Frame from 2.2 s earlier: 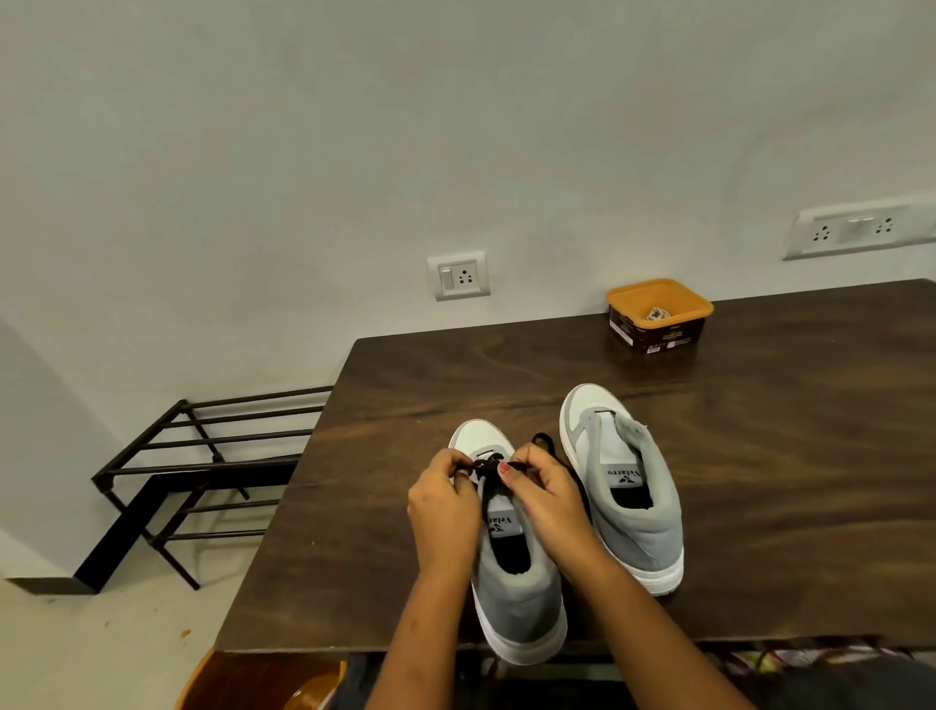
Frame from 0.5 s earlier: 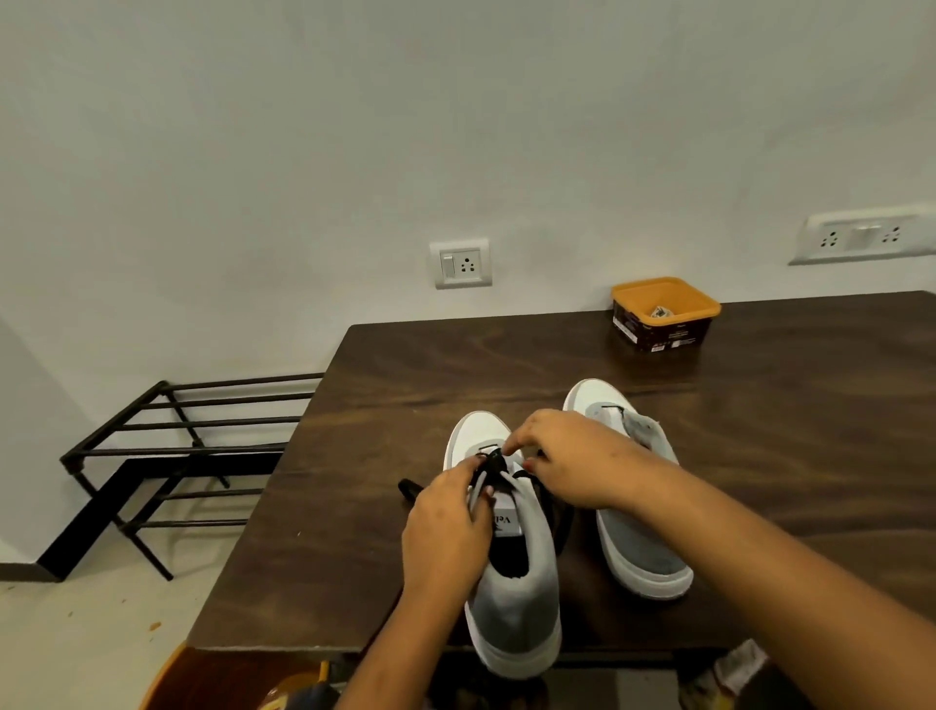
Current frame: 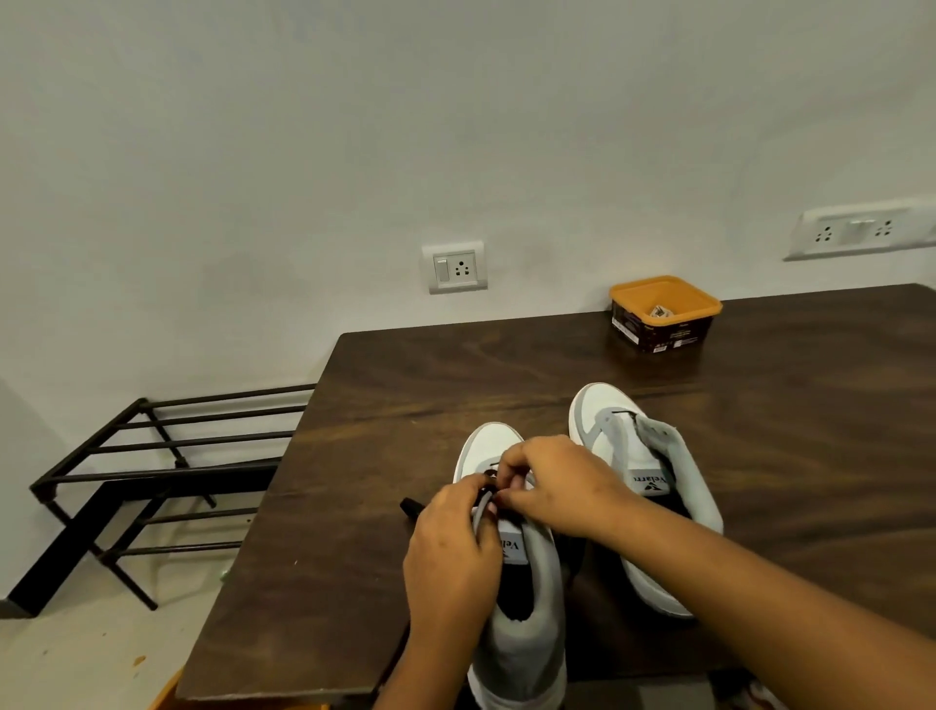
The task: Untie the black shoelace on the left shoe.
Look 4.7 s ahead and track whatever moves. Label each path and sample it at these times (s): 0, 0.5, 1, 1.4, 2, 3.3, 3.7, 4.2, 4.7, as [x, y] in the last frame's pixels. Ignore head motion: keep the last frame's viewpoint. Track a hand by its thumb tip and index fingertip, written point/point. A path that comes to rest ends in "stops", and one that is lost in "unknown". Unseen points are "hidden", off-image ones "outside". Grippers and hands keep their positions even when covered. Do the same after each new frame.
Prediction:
grey and white sneaker: [513, 574] [517, 571] [519, 574] [502, 564] [503, 575] [492, 572] stops
black shoelace: [491, 482] [491, 480] [497, 500] [490, 482] [485, 491] [443, 503] [472, 490] [429, 504] [479, 495]
left hand: [488, 500]/[493, 472] [479, 507]/[492, 476] [481, 504]/[495, 484] [470, 497]/[484, 476] [469, 490]/[493, 495] [366, 447]/[385, 459] [486, 489]/[473, 486] [347, 445]/[348, 445] [474, 480]/[472, 477]
right hand: [495, 493]/[495, 494] [493, 491]/[512, 513] [507, 532]/[511, 524] [510, 510]/[491, 513] [500, 529]/[485, 493] [496, 505]/[473, 495] [488, 506]/[473, 495] [498, 507]/[475, 495] [497, 505]/[475, 497]

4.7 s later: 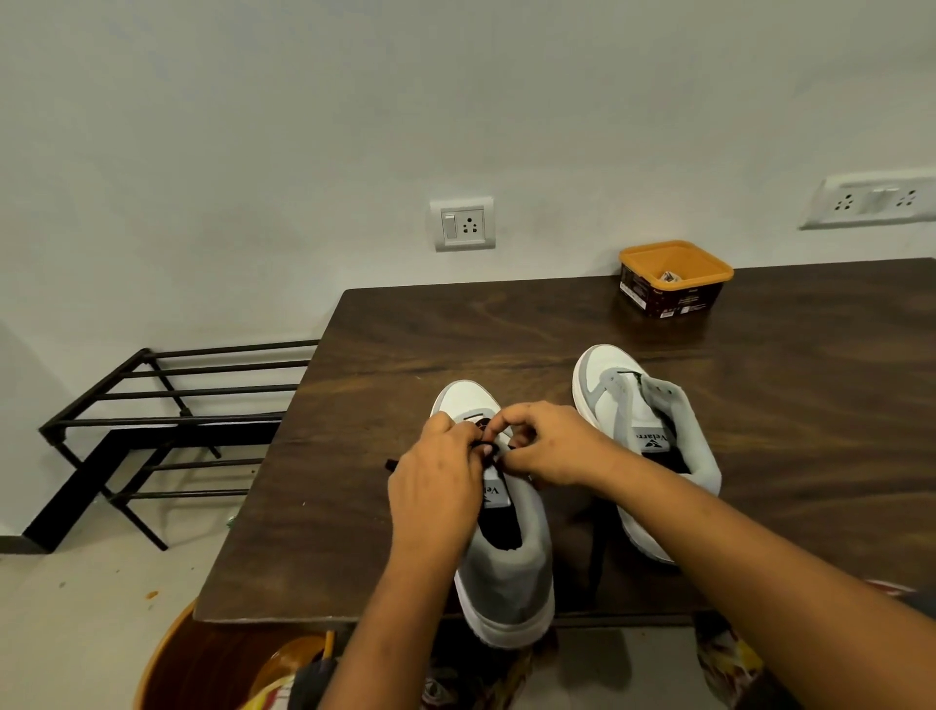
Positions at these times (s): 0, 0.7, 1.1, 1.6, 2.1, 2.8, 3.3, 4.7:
black shoelace: [484, 444] [431, 459] [483, 443] [427, 462] [452, 461] [487, 429] stops
left hand: [480, 429]/[477, 427] [352, 398]/[359, 401] [480, 430]/[473, 433] [308, 402]/[328, 412] [484, 485]/[466, 454] [464, 441]/[465, 439] stops
right hand: [501, 454]/[480, 446] [502, 456]/[480, 445] [499, 457]/[481, 445] [502, 458]/[480, 444] [489, 440]/[473, 428] [494, 429]/[513, 444] [489, 414]/[477, 422] [484, 430]/[486, 433]

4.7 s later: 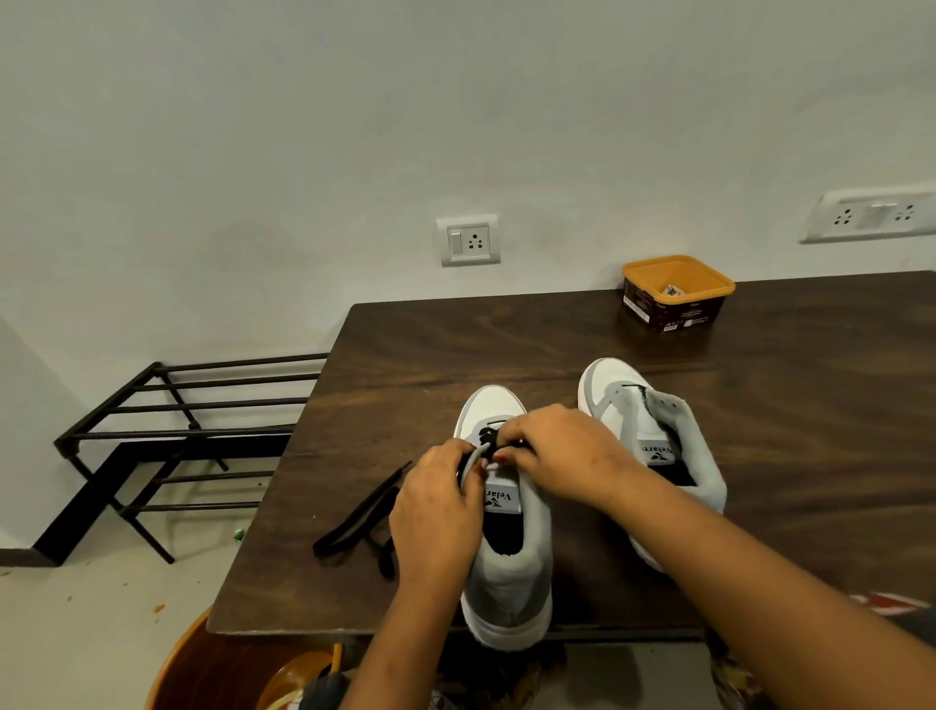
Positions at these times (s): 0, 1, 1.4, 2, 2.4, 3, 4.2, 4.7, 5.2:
black shoelace: [490, 444] [497, 441] [479, 443] [492, 451] [466, 440] [483, 444] [485, 440] [455, 455] [496, 449]
left hand: [476, 455]/[473, 447] [489, 456]/[493, 430] [474, 441]/[477, 456] [492, 448]/[491, 446] [424, 419]/[429, 421] [471, 433]/[464, 456] [478, 439]/[488, 440] [368, 399]/[380, 406] [483, 453]/[496, 455]
right hand: [493, 443]/[494, 446] [501, 484]/[496, 447] [506, 460]/[511, 462] [506, 459]/[515, 462] [518, 450]/[521, 452] [525, 453]/[522, 447] [515, 462]/[516, 449] [524, 469]/[518, 451] [514, 465]/[513, 450]

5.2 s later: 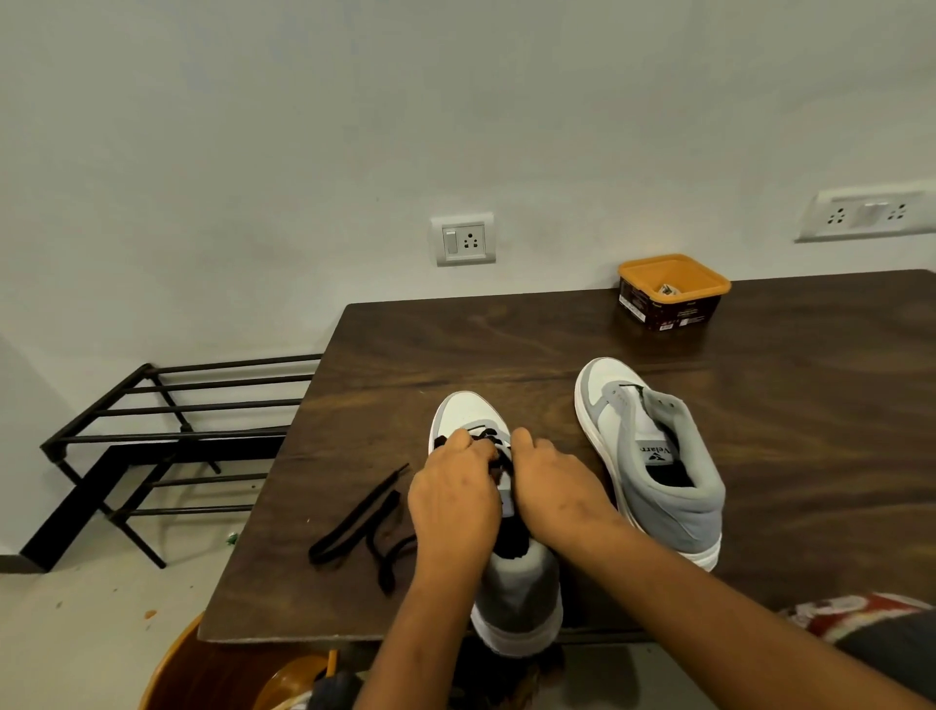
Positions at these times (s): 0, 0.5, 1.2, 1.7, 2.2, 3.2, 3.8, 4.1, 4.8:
black shoelace: [493, 451] [469, 447] [463, 454] [485, 446] [495, 439] [497, 431] [484, 443] [514, 430] [487, 442]
left hand: [480, 455]/[493, 456] [449, 416]/[437, 448] [456, 450]/[425, 436] [471, 465]/[469, 440] [467, 463]/[471, 443] [463, 457]/[468, 441] stops
right hand: [510, 467]/[510, 451] [517, 471]/[513, 453] [506, 468]/[482, 428] [507, 465]/[486, 453] [551, 412]/[534, 422] [562, 369]/[554, 375] [484, 444]/[488, 441] [567, 349]/[562, 361] [494, 417]/[489, 436]

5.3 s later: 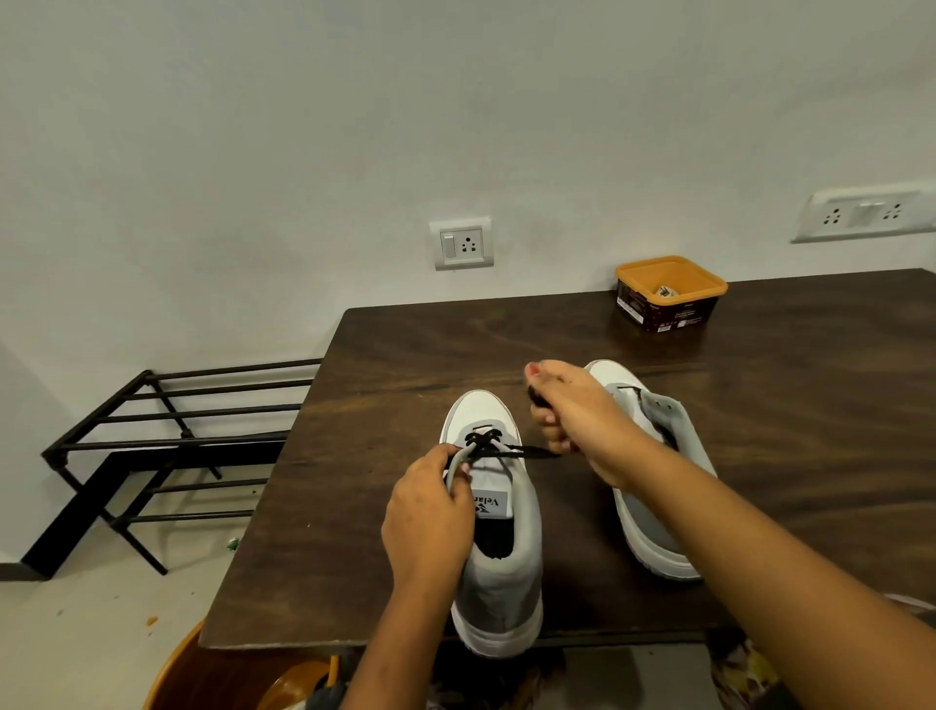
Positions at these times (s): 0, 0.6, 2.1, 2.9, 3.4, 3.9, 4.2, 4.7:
grey and white sneaker: [493, 524] [492, 523] [511, 531] [494, 535] stops
black shoelace: [512, 449] [532, 429] [461, 453] [486, 445] [498, 453] [439, 450] [482, 449] [478, 444]
left hand: [456, 462]/[462, 449] [456, 457]/[460, 445] [418, 442]/[439, 446] [465, 430]/[478, 430] [492, 452]/[493, 433] [362, 401]/[363, 398] [474, 431]/[468, 399] [445, 424]/[458, 429]
right hand: [521, 366]/[525, 395] [561, 341]/[560, 360] [520, 446]/[511, 448] [511, 456]/[488, 428] [507, 454]/[507, 438] [511, 456]/[510, 438] stops

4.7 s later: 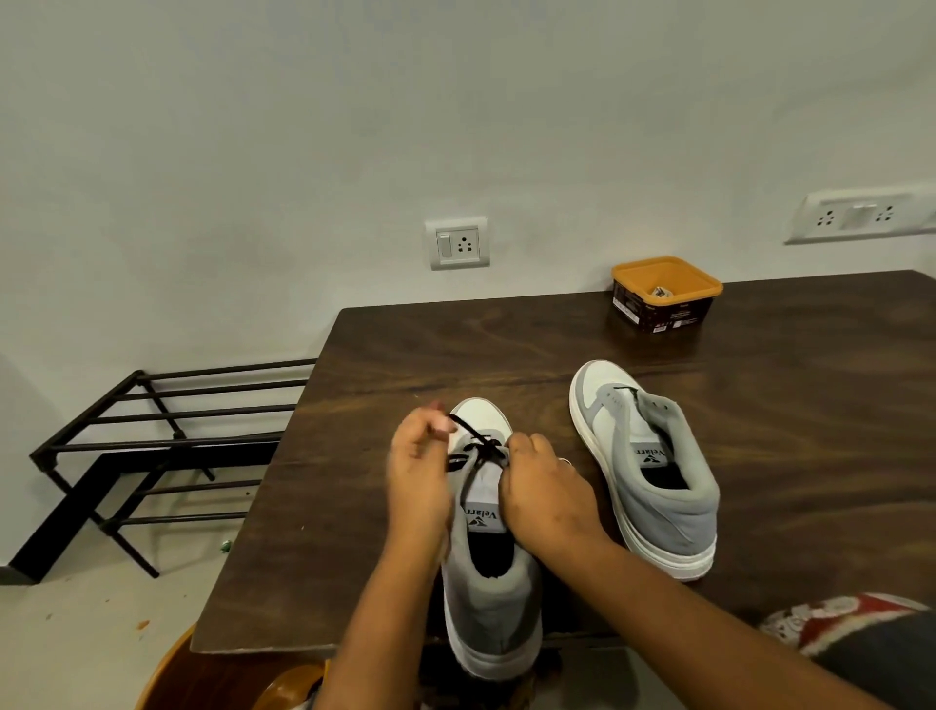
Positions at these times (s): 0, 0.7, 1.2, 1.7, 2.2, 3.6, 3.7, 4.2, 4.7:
black shoelace: [474, 445] [414, 492] [469, 452] [493, 441] [478, 442] [508, 429] [516, 424] [474, 449] [522, 451]
left hand: [441, 425]/[455, 430] [308, 443]/[309, 439] [481, 483]/[468, 453] [451, 462]/[457, 441] [445, 457]/[452, 444] [449, 452]/[446, 455] [448, 451]/[446, 452] [448, 456]/[454, 444] [447, 459]/[455, 425]
right hand: [510, 461]/[507, 444] [508, 462]/[490, 427] [491, 465]/[482, 439] [527, 417]/[520, 431] [491, 435]/[478, 420] [561, 349]/[556, 348] [584, 342]/[583, 338] [469, 448]/[468, 450] [574, 357]/[562, 378]

